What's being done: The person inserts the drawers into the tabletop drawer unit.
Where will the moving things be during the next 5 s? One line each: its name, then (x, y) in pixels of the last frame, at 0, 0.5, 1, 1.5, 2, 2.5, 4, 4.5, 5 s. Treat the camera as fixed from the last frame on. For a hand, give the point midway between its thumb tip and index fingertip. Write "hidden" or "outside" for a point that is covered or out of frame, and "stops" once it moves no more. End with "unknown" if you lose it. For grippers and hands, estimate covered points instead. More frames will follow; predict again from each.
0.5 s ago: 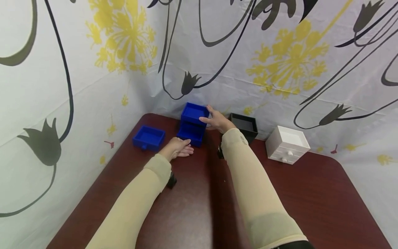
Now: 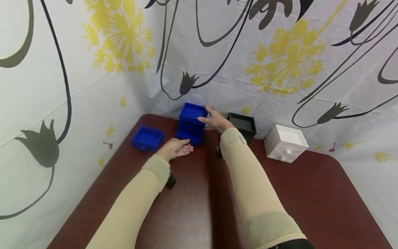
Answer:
left hand: (194, 142) (193, 141) (194, 139) (194, 138) (194, 137) (195, 136) (194, 134) (184, 144) (142, 145)

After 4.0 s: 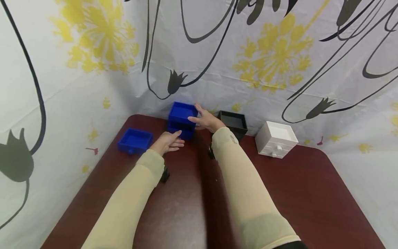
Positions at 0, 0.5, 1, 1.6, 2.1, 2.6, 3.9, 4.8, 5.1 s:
small blue drawer: (135, 141) (135, 141) (135, 141) (135, 141) (137, 141) (138, 142) (180, 135) (181, 133) (181, 131)
left hand: (184, 134) (174, 146) (129, 149) (133, 152) (139, 152) (141, 149) (183, 143) (184, 140) (184, 139)

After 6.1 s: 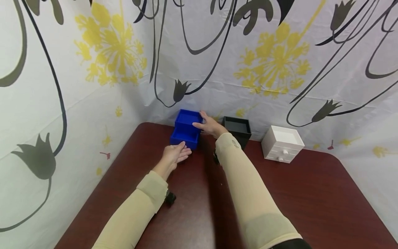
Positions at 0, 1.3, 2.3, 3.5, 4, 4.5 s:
left hand: (189, 144) (190, 142) (191, 140) (192, 137) stops

